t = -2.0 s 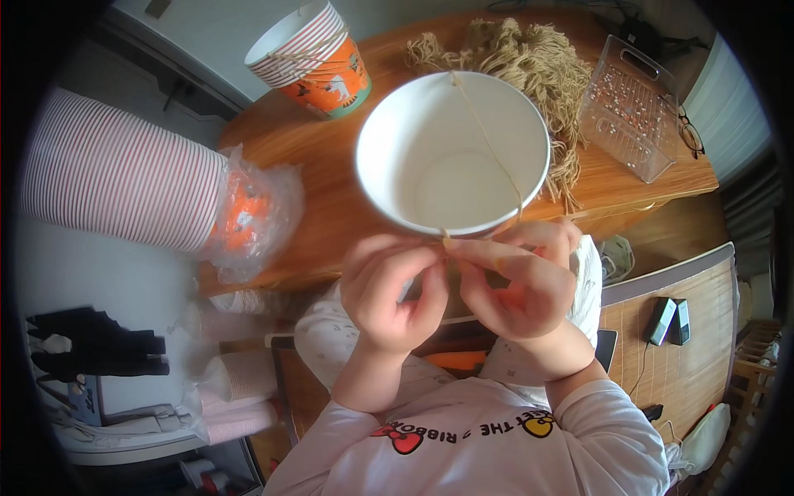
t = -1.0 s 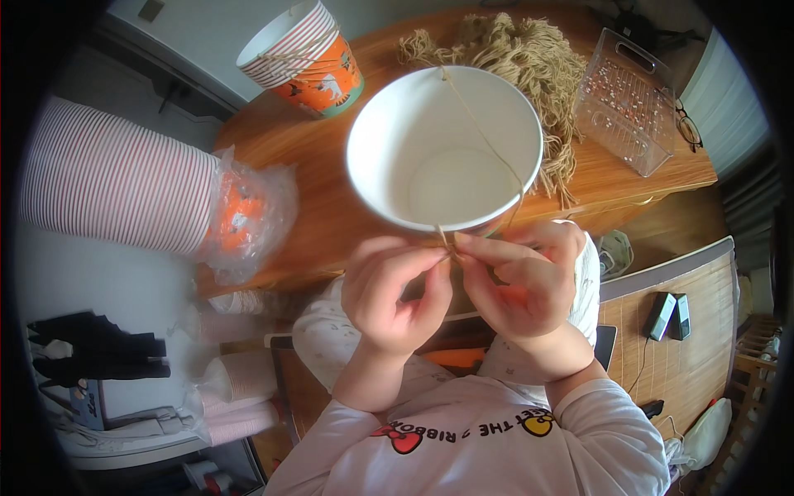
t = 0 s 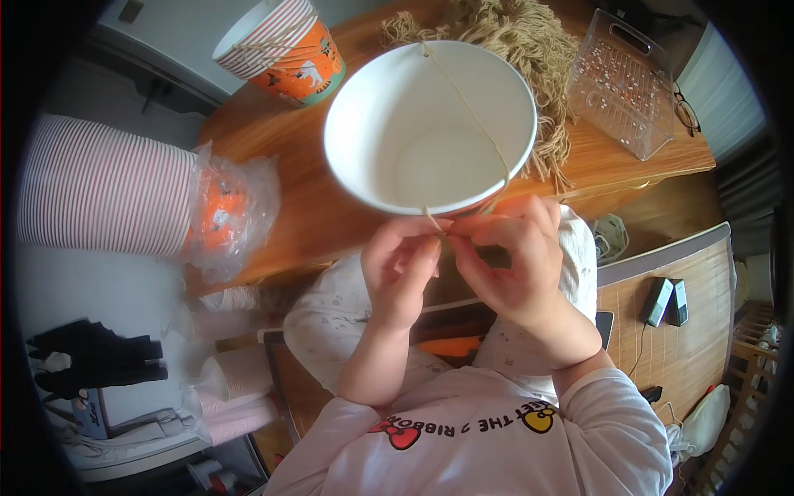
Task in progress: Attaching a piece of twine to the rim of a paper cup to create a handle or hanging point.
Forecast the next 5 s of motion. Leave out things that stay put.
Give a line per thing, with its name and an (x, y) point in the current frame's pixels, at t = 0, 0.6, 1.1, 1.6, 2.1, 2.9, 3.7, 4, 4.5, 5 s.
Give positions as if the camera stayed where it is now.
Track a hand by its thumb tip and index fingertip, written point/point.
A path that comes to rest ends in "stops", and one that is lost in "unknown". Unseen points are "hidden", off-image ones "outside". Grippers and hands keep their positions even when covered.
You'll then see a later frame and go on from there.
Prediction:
orange paper cup: (431, 130) (432, 127) (433, 123) (445, 118) (453, 127) (314, 151) (247, 6) (255, 22) stops
piece of twine: (501, 161) (491, 167) (486, 170) (493, 193) (551, 180) hidden hidden hidden hidden hidden
left hand: (431, 243)/(436, 224) (425, 227)/(429, 219) (442, 241)/(432, 229) (416, 209)/(418, 215) (431, 213)/(421, 196) (266, 253)/(241, 243) (209, 32)/(206, 26) (222, 39)/(210, 41) (249, 26)/(210, 42) unknown
right hand: (456, 239)/(472, 226) (466, 249)/(463, 246) (469, 240)/(476, 235) (490, 278)/(500, 279) (524, 272)/(545, 241) (517, 244)/(504, 161) (486, 262)/(489, 233) (481, 257)/(483, 232) (451, 242)/(457, 230) (456, 231)/(459, 222)

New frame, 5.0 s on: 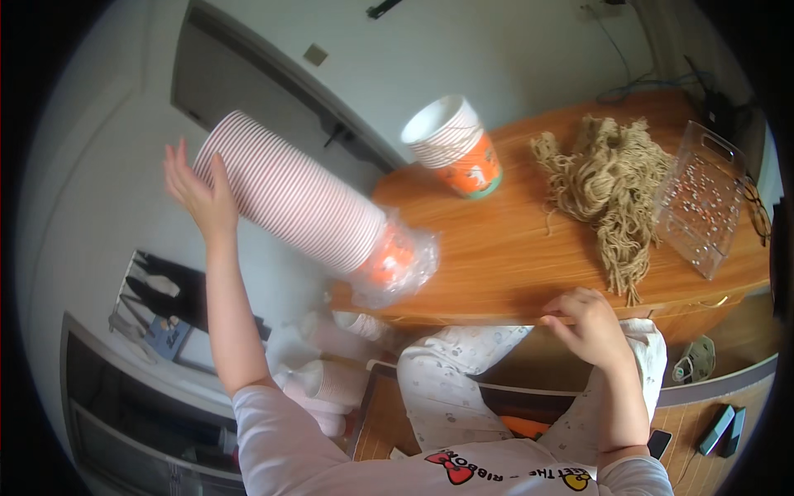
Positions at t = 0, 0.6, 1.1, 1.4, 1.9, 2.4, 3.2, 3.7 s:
orange paper cup: (218, 134) (216, 138) (135, 86) (414, 190) (525, 231) (512, 241) (502, 243) (501, 243)
left hand: (216, 156)/(182, 142) (197, 149)/(207, 152) (94, 128)/(103, 118) (366, 151)/(362, 153) (531, 271)/(520, 253) (476, 296)/(494, 279) (479, 297)/(490, 287) (481, 295)/(491, 287)
right hand: (549, 320)/(554, 314) (551, 321)/(556, 313) (550, 321)/(554, 310) (552, 309)/(559, 290) (567, 298)/(571, 270) (575, 295)/(574, 287) stops

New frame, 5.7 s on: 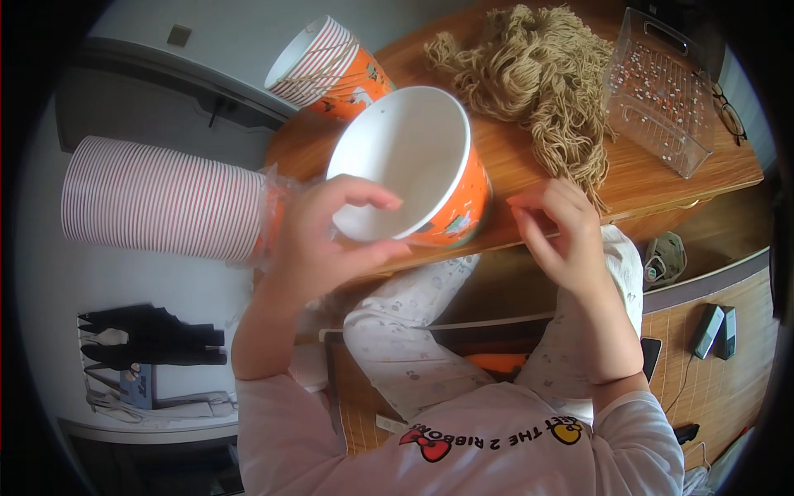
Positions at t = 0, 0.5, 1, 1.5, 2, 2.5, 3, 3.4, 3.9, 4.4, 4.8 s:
piece of twine: hidden hidden hidden hidden hidden (601, 153) (615, 150) (686, 168) (707, 297) (619, 299) (478, 294)
left hand: (396, 236)/(386, 204) outside (586, 32)/(578, 21) (428, 360)/(437, 354) (441, 365)/(447, 363) (485, 366)/(485, 364) (484, 358)/(486, 357) (479, 360)/(479, 360) (485, 370)/(486, 367) (515, 362)/(517, 339) (426, 301)/(489, 254)
right hand: (524, 213)/(523, 205) (520, 214)/(522, 209) (540, 215)/(544, 209) (612, 176)/(621, 173) (614, 190)/(621, 186) (609, 174)/(604, 161) (626, 171)/(631, 158) (721, 224)/(727, 211) unknown

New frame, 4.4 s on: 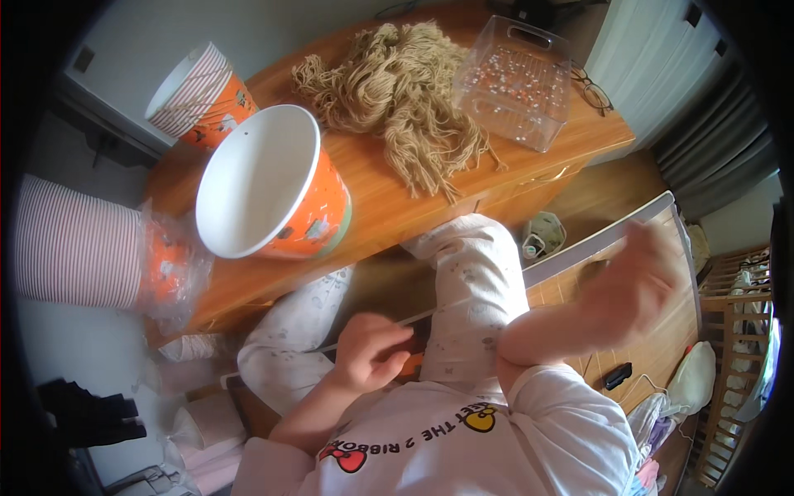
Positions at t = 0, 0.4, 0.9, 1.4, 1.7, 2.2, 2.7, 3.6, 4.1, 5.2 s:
piece of twine: (492, 268) (349, 290) (324, 291) (314, 330) (322, 331) (296, 278) (288, 252) (285, 270) (298, 275) (285, 274)
left hand: (409, 354)/(404, 332) (300, 304)/(354, 254) (311, 306)/(334, 321) (309, 327)/(317, 324) (313, 339)/(321, 340) (293, 289)/(292, 298) (290, 269)/(291, 269) (276, 280)/(292, 272) (296, 284)/(293, 273) (291, 295)/(281, 278)
right hand: (625, 273)/(635, 259) (360, 289)/(355, 278) (336, 296)/(308, 252) (310, 329)/(308, 264) (294, 319)/(275, 227) (332, 243)/(310, 231) (311, 270)/(272, 244) (328, 329)/(302, 323) (333, 302)/(328, 291) (325, 289)/(307, 272)

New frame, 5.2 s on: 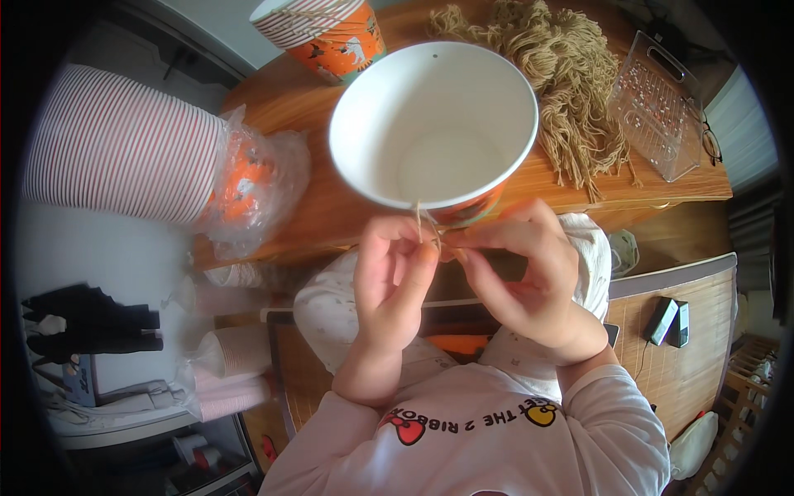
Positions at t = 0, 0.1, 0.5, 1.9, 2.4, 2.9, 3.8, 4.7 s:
piece of twine: (431, 227) (431, 228) (425, 223) (410, 215) (410, 214) (408, 213) (404, 224) (421, 239)
left hand: (431, 253)/(422, 230) (434, 257)/(430, 230) (432, 246)/(427, 230) (398, 255)/(389, 244) (396, 247)/(392, 236) (397, 251)/(394, 244) (391, 248)/(388, 246) (413, 242)/(411, 238)
right hand: (467, 255)/(468, 234) (466, 258)/(462, 237) (460, 252)/(460, 230) (417, 253)/(410, 235) (424, 245)/(421, 231) (429, 252)/(430, 241) (424, 256)/(429, 238) (434, 247)/(448, 229)

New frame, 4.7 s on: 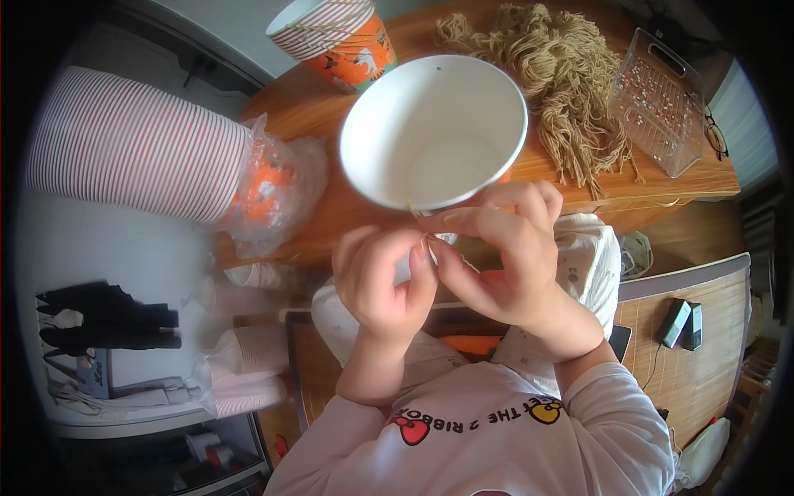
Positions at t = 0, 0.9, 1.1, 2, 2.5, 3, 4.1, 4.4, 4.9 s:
piece of twine: (426, 233) (425, 224) (432, 231) (433, 222) (432, 218) (429, 212) (440, 252) stops
left hand: (419, 238)/(417, 233) (422, 237)/(419, 231) (424, 239)/(420, 231) (438, 231)/(430, 223) (439, 224)/(433, 220) (433, 222)/(436, 209) (421, 237)/(443, 238) (424, 254)/(449, 257) (411, 234)/(445, 233)
right hand: (438, 240)/(446, 221) (446, 238)/(458, 221) (452, 238)/(464, 221) (455, 233)/(467, 222) (461, 232)/(469, 223) (460, 242)/(467, 233) (458, 314)/(468, 309) (464, 301)/(472, 294) (460, 317)/(472, 314)

